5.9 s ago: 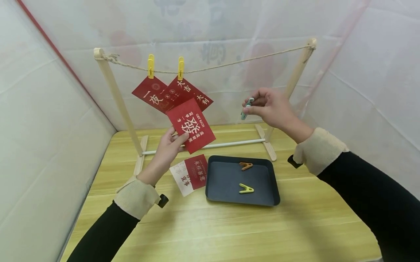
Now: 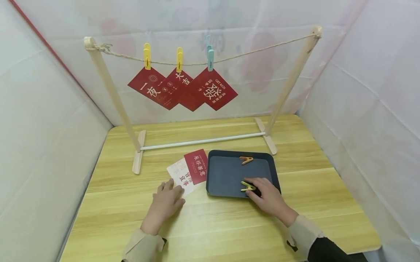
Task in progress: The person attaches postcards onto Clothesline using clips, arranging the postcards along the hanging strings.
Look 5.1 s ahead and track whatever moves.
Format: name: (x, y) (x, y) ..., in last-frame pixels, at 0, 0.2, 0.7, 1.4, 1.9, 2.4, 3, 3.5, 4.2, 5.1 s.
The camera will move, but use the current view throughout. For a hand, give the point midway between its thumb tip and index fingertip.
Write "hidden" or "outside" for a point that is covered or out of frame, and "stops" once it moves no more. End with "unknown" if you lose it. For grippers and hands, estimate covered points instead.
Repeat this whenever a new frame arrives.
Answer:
white postcard with red characters: (182, 176) (184, 182) (184, 185) (183, 189) (180, 169) (186, 162) (195, 174) (199, 172) (208, 162) (224, 132)
yellow clip: (247, 187) (247, 187) (247, 189) (245, 189) (245, 189) (246, 191) (249, 189) (250, 187) (251, 165) (261, 110)
left hand: (185, 198) (183, 201) (180, 178) (174, 181) (171, 171) (175, 164) (185, 164) (187, 163) (197, 158) (213, 126)
right hand: (249, 188) (249, 188) (249, 191) (249, 190) (249, 191) (250, 192) (253, 185) (249, 185) (254, 160) (262, 102)

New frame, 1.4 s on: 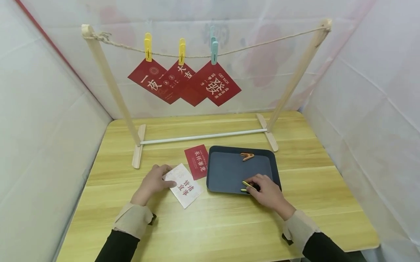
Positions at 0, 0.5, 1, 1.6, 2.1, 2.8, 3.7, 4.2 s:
white postcard with red characters: (183, 186) (181, 165) (187, 159) (196, 171) (200, 169) (210, 159) (226, 128) (231, 118)
yellow clip: (247, 187) (247, 187) (248, 189) (252, 187) (252, 186) (255, 163) (267, 106) (270, 84)
left hand: (175, 177) (172, 167) (175, 161) (186, 160) (188, 159) (198, 155) (215, 122) (221, 111)
right hand: (250, 187) (250, 188) (250, 189) (254, 183) (250, 182) (256, 157) (266, 98) (270, 73)

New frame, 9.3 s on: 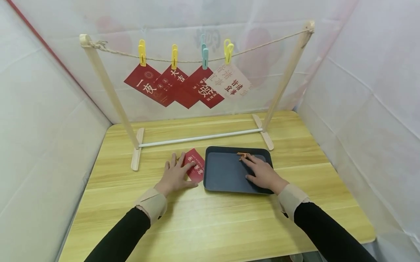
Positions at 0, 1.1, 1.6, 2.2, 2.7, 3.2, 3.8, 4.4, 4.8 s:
red postcard reading 永怀善意: (194, 165) (185, 182) (178, 189) (178, 182) (179, 171) (188, 158) (198, 159) (206, 149) (212, 135)
orange clip: (243, 155) (241, 160) (242, 166) (245, 169) (248, 169) (252, 165) (256, 155) (264, 140) (267, 122)
left hand: (198, 175) (191, 182) (187, 184) (181, 166) (179, 162) (178, 157) (189, 147) (197, 138) (203, 129)
right hand: (248, 167) (244, 165) (244, 171) (245, 174) (248, 175) (250, 170) (255, 157) (262, 141) (266, 123)

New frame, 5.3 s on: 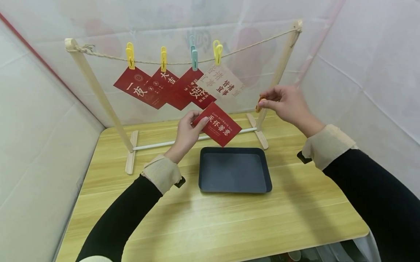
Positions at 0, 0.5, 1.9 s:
red postcard reading 永怀善意: (217, 124) (221, 118) (244, 86)
orange clip: (260, 104) (257, 91) (257, 48)
left hand: (209, 116) (213, 109) (231, 83)
right hand: (263, 100) (261, 86) (261, 36)

